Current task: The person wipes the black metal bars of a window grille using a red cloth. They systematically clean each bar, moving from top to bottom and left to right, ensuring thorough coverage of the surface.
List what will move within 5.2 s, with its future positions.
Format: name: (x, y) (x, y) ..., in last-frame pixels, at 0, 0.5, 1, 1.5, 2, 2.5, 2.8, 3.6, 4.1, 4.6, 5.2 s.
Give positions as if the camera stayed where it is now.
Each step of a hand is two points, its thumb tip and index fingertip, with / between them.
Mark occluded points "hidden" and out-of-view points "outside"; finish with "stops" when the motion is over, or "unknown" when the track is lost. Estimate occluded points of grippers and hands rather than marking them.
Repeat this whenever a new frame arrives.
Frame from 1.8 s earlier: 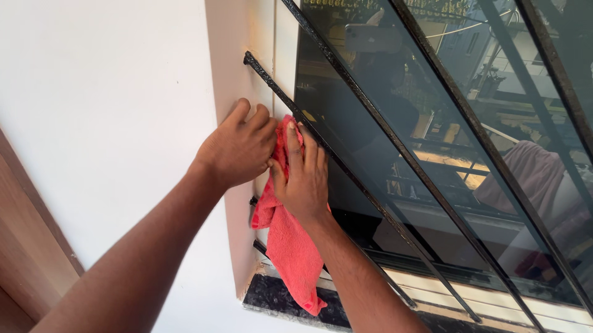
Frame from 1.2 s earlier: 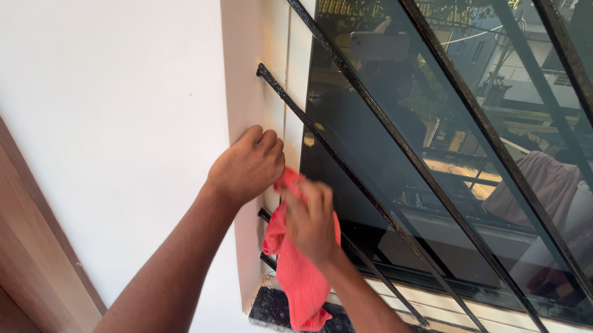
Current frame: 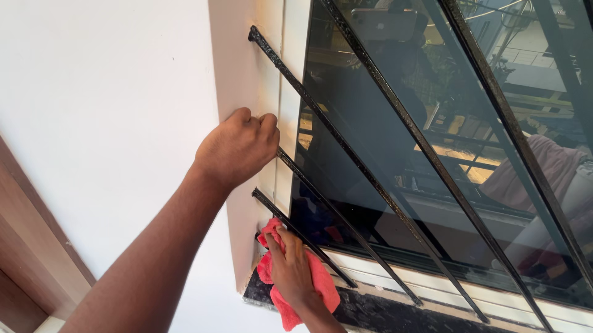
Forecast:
right hand: (276, 251)/(268, 233) (273, 250)/(279, 227) (277, 248)/(275, 224) (281, 250)/(273, 224) (279, 245)/(276, 222) (280, 247)/(277, 222) (278, 246)/(275, 227) (277, 249)/(277, 224) (278, 249)/(279, 223) (278, 247)/(278, 223) (277, 250)/(276, 231)

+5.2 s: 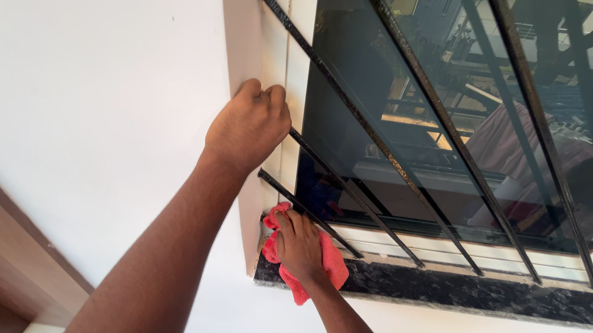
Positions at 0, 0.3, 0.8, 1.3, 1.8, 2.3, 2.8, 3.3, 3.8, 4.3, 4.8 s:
red cloth: (304, 255) (305, 252) (299, 256) (300, 254) (299, 259) (300, 258) (301, 258) (299, 258) (288, 247) stops
left hand: (255, 111)/(249, 122) (259, 115)/(253, 126) (262, 115)/(254, 122) (255, 116)/(249, 124) (253, 118)/(248, 122) (264, 121)/(257, 126) (261, 116)/(253, 123) (261, 119)/(255, 126) stops
right hand: (282, 232)/(279, 213) (283, 228)/(278, 211) (274, 237)/(267, 214) (277, 232)/(272, 210) (274, 237)/(270, 216) (278, 234)/(271, 214) (272, 225)/(269, 205) (272, 224)/(267, 205) (276, 197)/(275, 178) (271, 193)/(270, 174) (271, 185)/(267, 167)

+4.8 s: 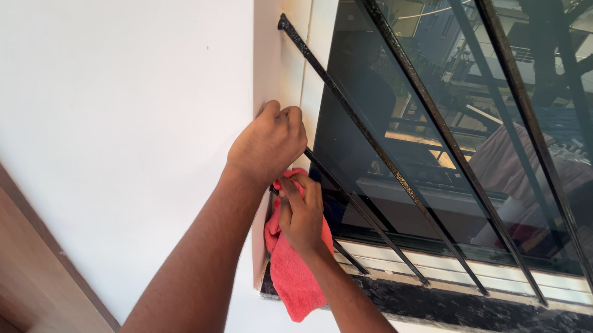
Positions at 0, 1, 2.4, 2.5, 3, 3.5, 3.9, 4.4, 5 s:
red cloth: (295, 254) (290, 249) (295, 259) (297, 260) (300, 265) (304, 271) (296, 266) (304, 275) (291, 271)
right hand: (282, 193)/(279, 175) (283, 183)/(281, 164) (289, 204)/(299, 192) (293, 205)/(302, 193) (306, 217)/(313, 205) (328, 234)/(333, 224) (298, 202)/(300, 194) (326, 252)/(331, 238) (299, 251)/(300, 234)

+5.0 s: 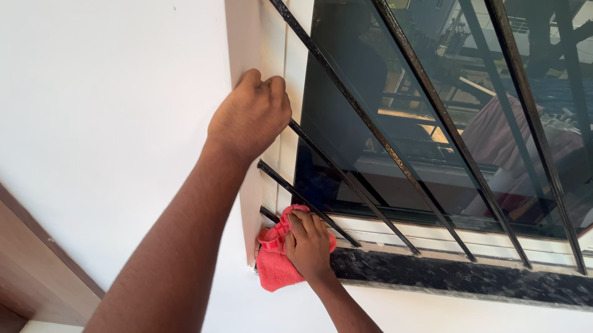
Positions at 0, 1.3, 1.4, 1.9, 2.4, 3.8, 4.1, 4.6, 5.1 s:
left hand: (260, 104)/(250, 107) (273, 109)/(266, 104) (282, 128)/(288, 107) (304, 207)/(289, 180) (313, 209)/(292, 191) stops
right hand: (291, 230)/(291, 214) (292, 227)/(289, 209) (292, 228)/(290, 210) (292, 225)/(294, 208) stops

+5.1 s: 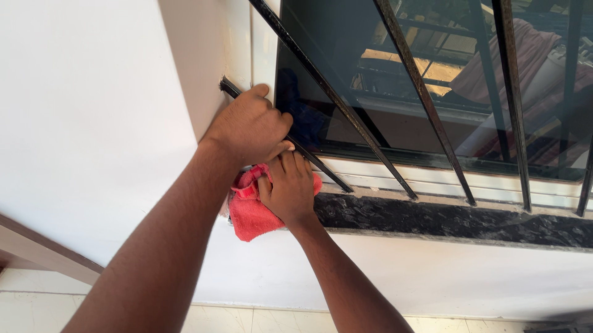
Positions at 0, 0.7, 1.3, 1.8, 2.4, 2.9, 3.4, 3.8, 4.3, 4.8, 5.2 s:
red cloth: (260, 201) (260, 202) (259, 201) (261, 200) (265, 202) (263, 201) (278, 194) stops
right hand: (264, 175)/(269, 156) (264, 175)/(270, 156) (263, 173)/(268, 157) (263, 174)/(266, 154) (280, 175)/(281, 154) (269, 204)/(262, 187) (305, 164)/(310, 147) (315, 159)/(318, 150) (312, 170)/(328, 150) (311, 176)/(320, 151) (320, 168)/(334, 149)

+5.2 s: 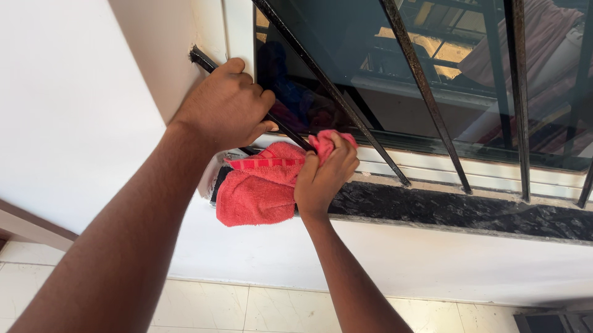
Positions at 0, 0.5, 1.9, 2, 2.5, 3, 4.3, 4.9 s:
red cloth: (271, 179) (276, 179) (279, 184) (279, 183) (284, 185) (283, 184) (283, 188) (284, 182)
left hand: (273, 131)/(240, 111) (275, 129)/(245, 107) (298, 158)/(267, 135) (297, 158)/(268, 134) (296, 156)/(264, 134) (295, 157)/(263, 135) (294, 161)/(264, 136) (296, 155)/(262, 135)
right hand: (313, 154)/(328, 134) (321, 144)/(339, 137) (307, 152)/(306, 142) (306, 154)/(303, 142) (325, 162)/(331, 144) (326, 160)/(339, 143) (328, 153)/(338, 142) (333, 152)/(346, 142)

